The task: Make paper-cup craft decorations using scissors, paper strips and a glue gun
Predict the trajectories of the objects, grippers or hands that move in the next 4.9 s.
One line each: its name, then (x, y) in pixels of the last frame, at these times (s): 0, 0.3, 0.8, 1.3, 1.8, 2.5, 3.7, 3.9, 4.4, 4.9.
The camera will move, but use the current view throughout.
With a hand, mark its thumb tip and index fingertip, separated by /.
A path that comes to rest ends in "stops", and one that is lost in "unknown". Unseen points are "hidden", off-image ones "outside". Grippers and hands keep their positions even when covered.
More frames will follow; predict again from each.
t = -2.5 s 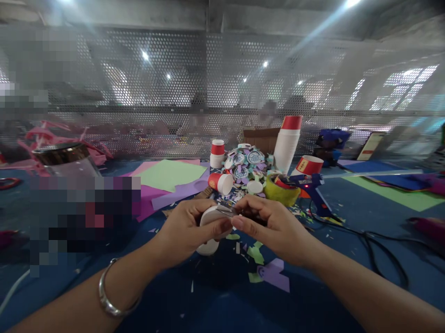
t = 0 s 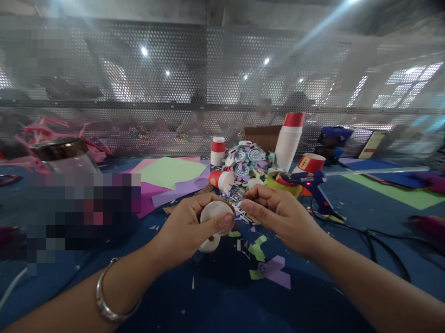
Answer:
small metal snip scissors: (241, 198) (238, 201) (237, 209) (238, 205) (240, 200) (247, 204) (248, 204) (248, 204) (243, 196) (237, 205)
white paper cup base: (216, 217) (218, 217) (219, 217) (220, 216) (224, 227) (230, 212) (230, 211) (231, 219) (223, 211) (217, 194)
left hand: (238, 216)/(231, 217) (238, 218)/(230, 223) (231, 218)/(229, 225) (235, 220)/(229, 227) (234, 242)/(230, 248) (231, 223)/(226, 232) (224, 197)/(237, 202) (231, 211)/(235, 216) (228, 227)/(233, 194) (220, 212)/(222, 180)
right hand: (239, 201)/(249, 211) (236, 206)/(244, 214) (232, 219)/(238, 222) (237, 210)/(245, 222) (234, 204)/(239, 211) (232, 217)/(239, 214) (232, 211)/(237, 213) (233, 212)/(237, 214) (240, 203)/(239, 200) (233, 212)/(236, 215)

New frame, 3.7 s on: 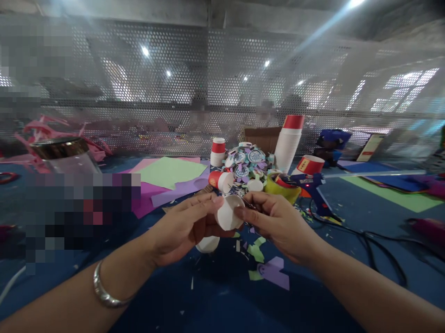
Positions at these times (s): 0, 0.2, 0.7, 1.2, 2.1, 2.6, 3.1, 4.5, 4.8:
small metal snip scissors: (248, 204) (248, 205) (243, 196) (237, 205) (238, 207) (238, 209) (236, 207) (247, 206) (246, 209)
white paper cup base: (230, 212) (231, 219) (223, 211) (217, 194) (218, 197) (220, 198) (221, 198) (227, 228) (231, 234)
left hand: (225, 197)/(237, 202) (231, 211)/(235, 216) (228, 227)/(233, 195) (220, 212)/(223, 181) (220, 213)/(230, 179) (221, 214)/(232, 177) (226, 212)/(229, 182) (231, 210)/(235, 227) (237, 213)/(240, 237)
right hand: (233, 211)/(237, 214) (233, 213)/(237, 214) (240, 204)/(239, 201) (233, 213)/(236, 216) (235, 213)/(241, 223) (237, 215)/(243, 225) (237, 213)/(242, 222) (233, 219)/(243, 214) (232, 220)/(241, 221)

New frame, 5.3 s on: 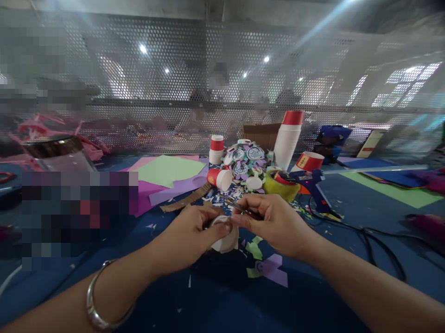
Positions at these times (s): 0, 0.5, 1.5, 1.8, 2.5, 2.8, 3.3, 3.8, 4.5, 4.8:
small metal snip scissors: (242, 210) (245, 204) (236, 204) (237, 211) (238, 214) (238, 212) (246, 196) (237, 202) (244, 195) (241, 201)
white paper cup base: (225, 234) (229, 238) (222, 217) (222, 218) (224, 222) (223, 222) (221, 223) (219, 216) (223, 232) (224, 220)
left hand: (235, 223)/(232, 237) (241, 232)/(231, 248) (231, 215)/(233, 220) (230, 219)/(234, 226) (231, 223)/(235, 229) (234, 224)/(236, 229) (232, 217)/(228, 226) (230, 213)/(229, 218) (229, 217)/(227, 210) (228, 210)/(221, 206)
right hand: (224, 223)/(236, 222) (234, 225)/(242, 225) (234, 216)/(235, 215) (232, 220)/(238, 219) (233, 224)/(246, 230) (234, 220)/(248, 229) (240, 200)/(251, 218) (234, 209)/(247, 219) (239, 201)/(251, 212) (233, 206)/(245, 216)

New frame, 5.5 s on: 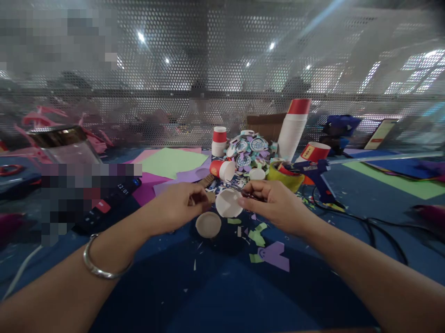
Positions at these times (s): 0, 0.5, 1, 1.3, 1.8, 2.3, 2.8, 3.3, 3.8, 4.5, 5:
small metal snip scissors: (243, 191) (251, 188) (246, 192) (244, 193) (240, 194) (246, 193) (252, 187) (254, 186) (255, 190) (249, 194) (254, 185)
white paper cup base: (208, 225) (207, 207) (225, 202) (221, 206) (220, 208) (226, 210) (225, 199) (228, 200) (231, 201) (231, 207) (232, 201)
left hand: (216, 203)/(211, 209) (205, 199)/(199, 202) (225, 193)/(223, 188) (230, 202)/(228, 197) (239, 204)/(232, 200) (231, 191)/(234, 201) (222, 179)/(230, 188) (230, 188)/(238, 189) (241, 221)/(243, 190) (241, 229)/(245, 199) (237, 209)/(249, 197)
right hand: (236, 202)/(243, 205) (241, 196)/(246, 200) (238, 199)/(243, 203) (234, 199)/(239, 204) (235, 203)/(236, 199) (242, 202)/(241, 201) (243, 193)/(247, 196) (246, 193)/(251, 195) (247, 196)/(248, 195) (246, 201)/(244, 199) (240, 190)/(248, 194)

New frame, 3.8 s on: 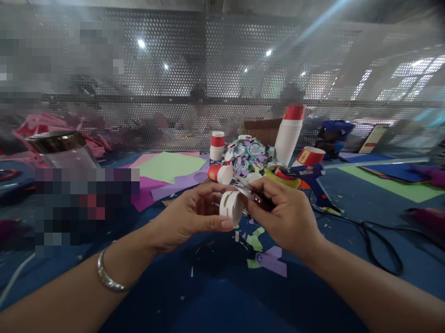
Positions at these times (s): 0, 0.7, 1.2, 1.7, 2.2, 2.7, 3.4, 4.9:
small metal snip scissors: (252, 195) (246, 200) (251, 190) (249, 192) (249, 190) (249, 188) (235, 197) (234, 198)
white paper cup base: (234, 207) (232, 214) (230, 207) (227, 207) (228, 204) (226, 206) (214, 189) (212, 190)
white paper cup base: (227, 207) (228, 213) (228, 207) (226, 207) (227, 204) (225, 206) (211, 189) (209, 191)
left hand: (237, 227)/(239, 196) (238, 235)/(242, 205) (234, 215)/(246, 203) (239, 216)/(241, 206) (238, 212)/(235, 190) (231, 223)/(237, 188) (222, 206)/(219, 176) (213, 204)/(224, 180)
right hand: (244, 201)/(245, 201) (243, 206)/(241, 204) (237, 196)/(245, 199) (234, 196)/(237, 203) (235, 196)/(241, 201) (241, 193)/(242, 198) (230, 202)/(239, 215) (231, 202)/(250, 218)

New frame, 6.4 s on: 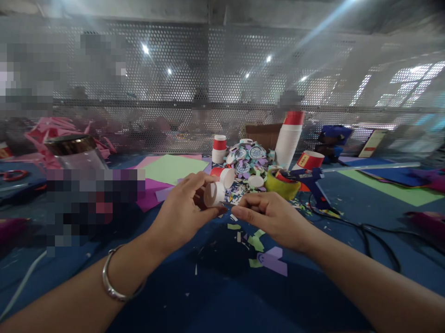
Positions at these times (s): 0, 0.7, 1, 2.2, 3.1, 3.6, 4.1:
small metal snip scissors: (234, 203) (243, 200) (244, 209) (238, 197) (238, 206) (236, 198) (236, 197)
white paper cup base: (215, 193) (217, 213) (222, 227) (223, 207) (225, 211) (223, 213) (235, 222)
white paper cup base: (212, 193) (216, 213) (221, 227) (222, 209) (224, 213) (223, 214) (233, 223)
left hand: (222, 208)/(220, 183) (225, 210)/(220, 218) (234, 220)/(226, 232) (231, 206)/(228, 209) (235, 213)/(233, 220) (239, 210)/(232, 217) (236, 233)/(237, 232)
right hand: (230, 209)/(246, 223) (229, 212)/(244, 213) (227, 219)/(237, 220) (236, 209)/(240, 212) (237, 214)/(251, 223) (238, 204)/(252, 218) (231, 207)/(239, 214)

